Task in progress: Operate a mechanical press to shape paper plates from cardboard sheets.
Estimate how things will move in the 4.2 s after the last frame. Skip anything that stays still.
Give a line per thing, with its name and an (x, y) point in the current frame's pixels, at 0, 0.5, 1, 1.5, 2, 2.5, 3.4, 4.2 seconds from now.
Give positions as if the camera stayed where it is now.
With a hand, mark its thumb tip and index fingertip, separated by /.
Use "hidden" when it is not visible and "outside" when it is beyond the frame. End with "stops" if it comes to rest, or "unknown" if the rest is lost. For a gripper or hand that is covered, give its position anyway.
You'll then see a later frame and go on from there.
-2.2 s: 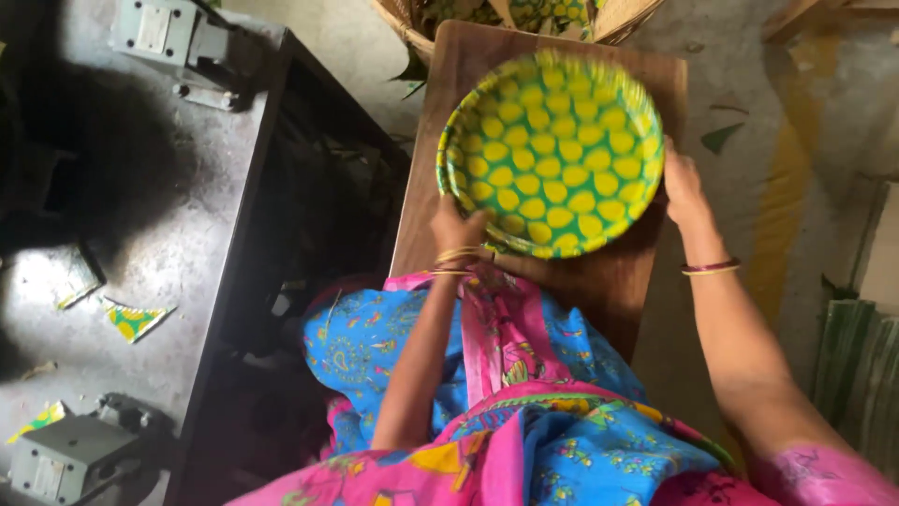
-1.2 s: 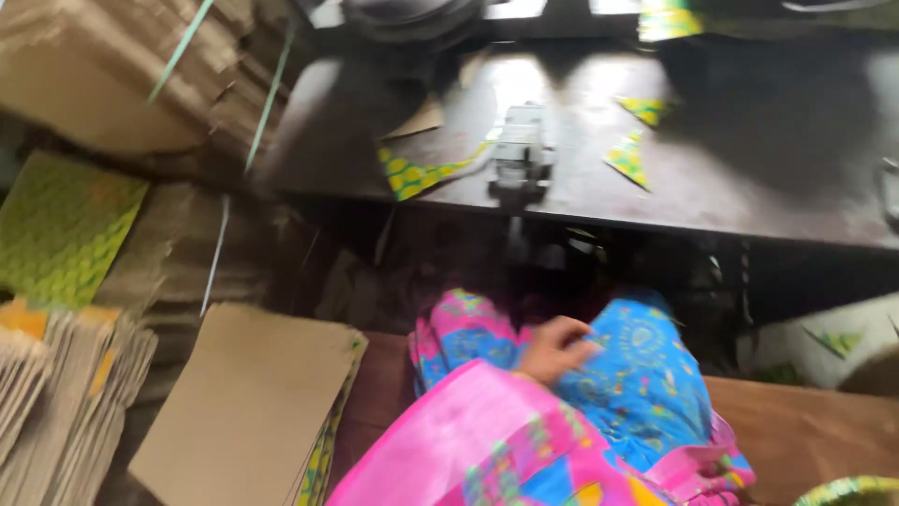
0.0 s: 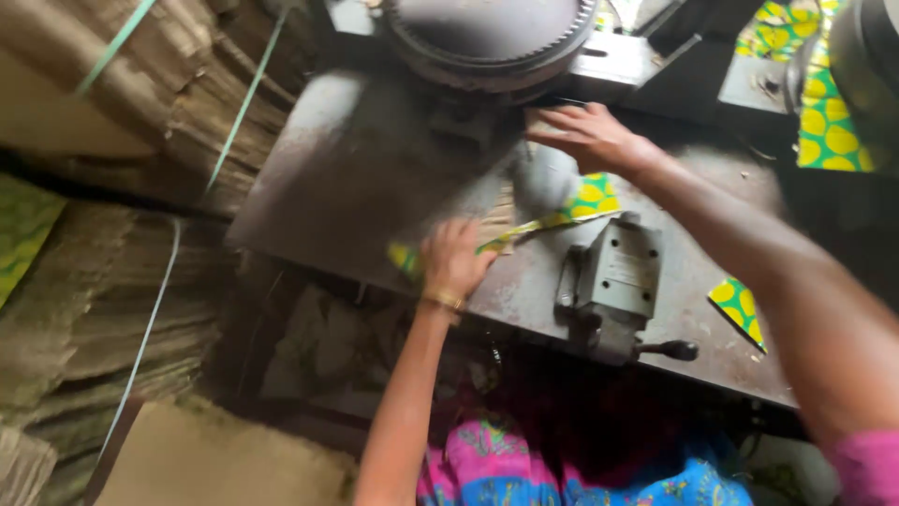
long curved leaf-print scrap: (520, 229) (384, 289) (678, 443) (712, 347) outside hidden hidden hidden
brown triangular cardboard scrap: (496, 218) (400, 359) (642, 383) hidden hidden hidden hidden hidden
small brown cardboard scrap: (539, 122) (702, 175) (740, 305) (755, 328) hidden hidden hidden hidden
triangular leaf-print scrap: (737, 308) (737, 308) (696, 345) hidden hidden hidden hidden hidden
triangular leaf-print scrap: (782, 271) (808, 312) (837, 357) (824, 344) hidden hidden hidden hidden
leaf-print cardboard sheet with brown back: (225, 464) (225, 464) (225, 464) (225, 464) (225, 464) (225, 464) (250, 502) (274, 358)
left hand: (495, 257)/(476, 222) (416, 379)/(413, 358) (680, 418)/(677, 410) (736, 374)/(734, 358) outside outside outside outside
right hand: (576, 156)/(526, 136) (698, 253)/(704, 202) (742, 380)/(760, 339) (764, 388)/(792, 352) outside outside (363, 458)/(357, 436) (345, 500)/(341, 482)

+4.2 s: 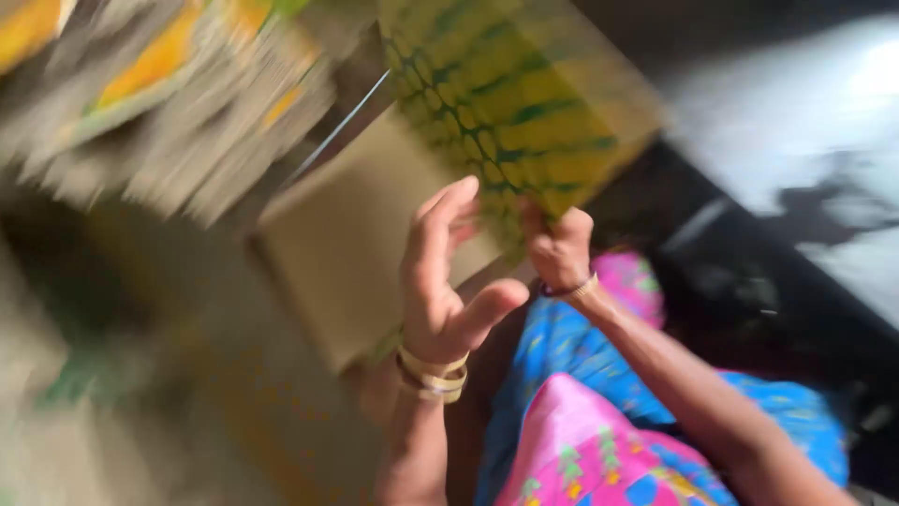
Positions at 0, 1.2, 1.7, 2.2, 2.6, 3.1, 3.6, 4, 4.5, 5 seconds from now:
leaf-print cardboard sheet with brown back: (513, 98) outside outside outside outside outside outside stops
left hand: (521, 277)/(469, 194) outside outside outside outside outside (818, 41)/(805, 51) outside outside outside
right hand: (517, 221)/(520, 208) outside outside outside outside outside outside outside outside (876, 382)/(853, 371)

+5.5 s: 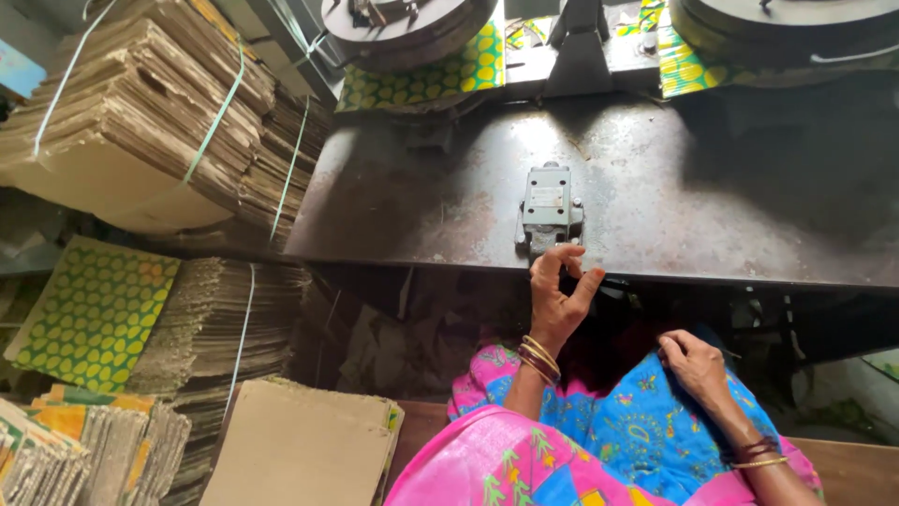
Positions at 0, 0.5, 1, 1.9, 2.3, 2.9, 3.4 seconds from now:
valve lever with black handle: (569, 257) (572, 258) (572, 258) (567, 257) (566, 255) (558, 223) (539, 241)
left hand: (601, 271)/(583, 254) (609, 278)/(585, 250) (609, 279)/(585, 251) (604, 278)/(581, 249) (602, 278)/(581, 249) (596, 232)/(562, 205) (581, 263)/(555, 248)

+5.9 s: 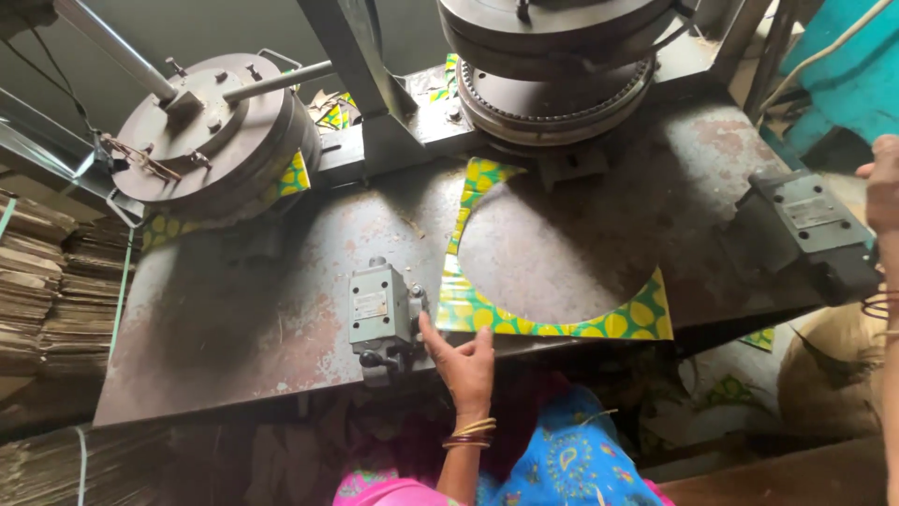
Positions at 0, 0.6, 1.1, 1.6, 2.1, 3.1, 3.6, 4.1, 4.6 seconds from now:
green and yellow leaf-print paper plate: hidden (568, 77) (585, 109) (656, 337) outside outside stops
leaf-print offcut with circular cutout: (523, 323) (435, 330) (435, 330) (435, 330) (435, 330) (435, 330) (485, 366) hidden hidden
valve lever with black handle: (879, 211) (888, 196) (885, 209) (836, 234) (786, 259) stops
left hand: (484, 326)/(420, 312) (576, 218)/(546, 188) (596, 164)/(609, 144) (560, 472)/(574, 480) outside (331, 496)/(324, 488) outside outside outside
right hand: (884, 155)/(866, 163) (893, 163)/(877, 172) (884, 170)/(864, 179) outside outside (529, 389)/(545, 357) (491, 495)/(443, 460) unknown

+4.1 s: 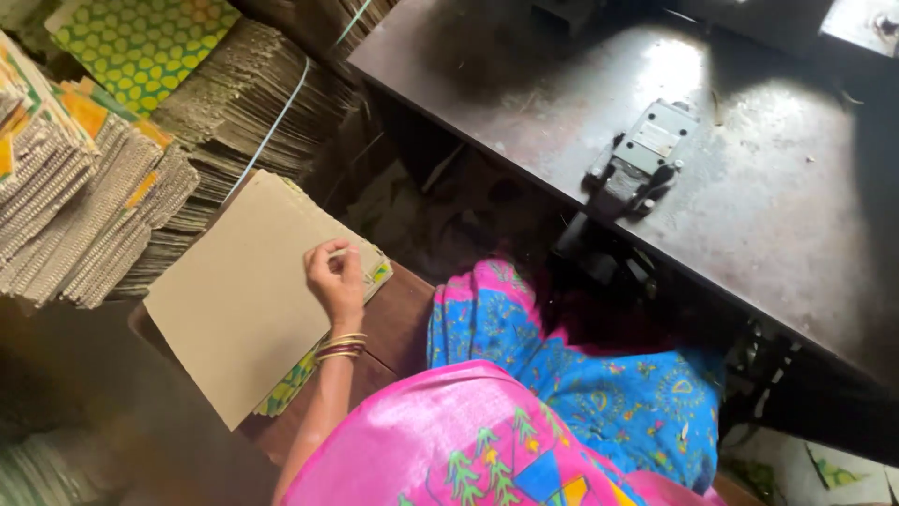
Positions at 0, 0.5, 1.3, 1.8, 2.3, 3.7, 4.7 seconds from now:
leaf-print cardboard sheet with brown back: (256, 295) (256, 295) (250, 306) (153, 188) (303, 209) outside outside
left hand: (353, 242)/(346, 238) (462, 222)/(443, 205) (245, 423)/(238, 431) (135, 316)/(135, 265) (273, 318)/(226, 327) (851, 169)/(853, 136) outside

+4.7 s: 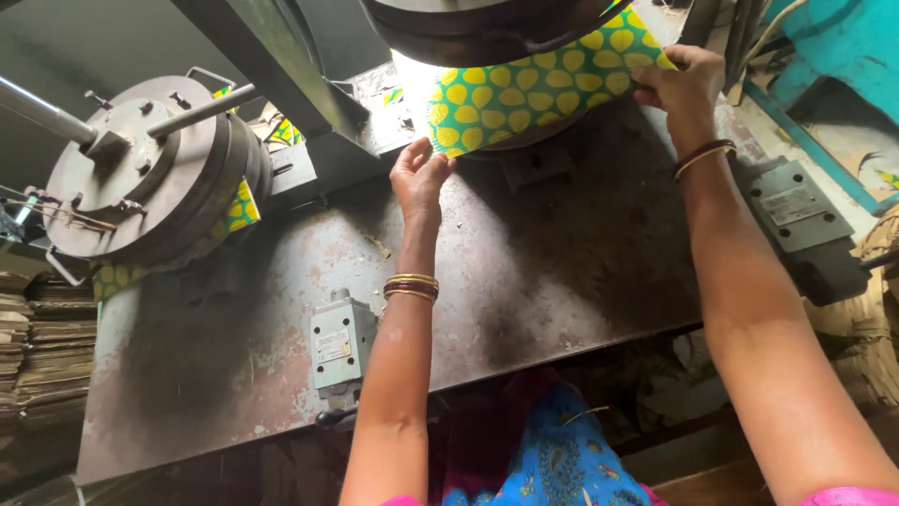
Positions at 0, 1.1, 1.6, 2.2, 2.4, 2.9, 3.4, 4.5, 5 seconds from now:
leaf-print cardboard sheet with brown back: (534, 77) (542, 127) stops
valve lever with black handle: (879, 260) (879, 260) (896, 263) outside outside outside outside outside outside
left hand: (441, 154)/(427, 138) (431, 174)/(394, 163) outside/(561, 497) outside outside outside outside outside outside
right hand: (637, 68)/(644, 58) (752, 101)/(802, 62) outside outside outside outside outside outside outside

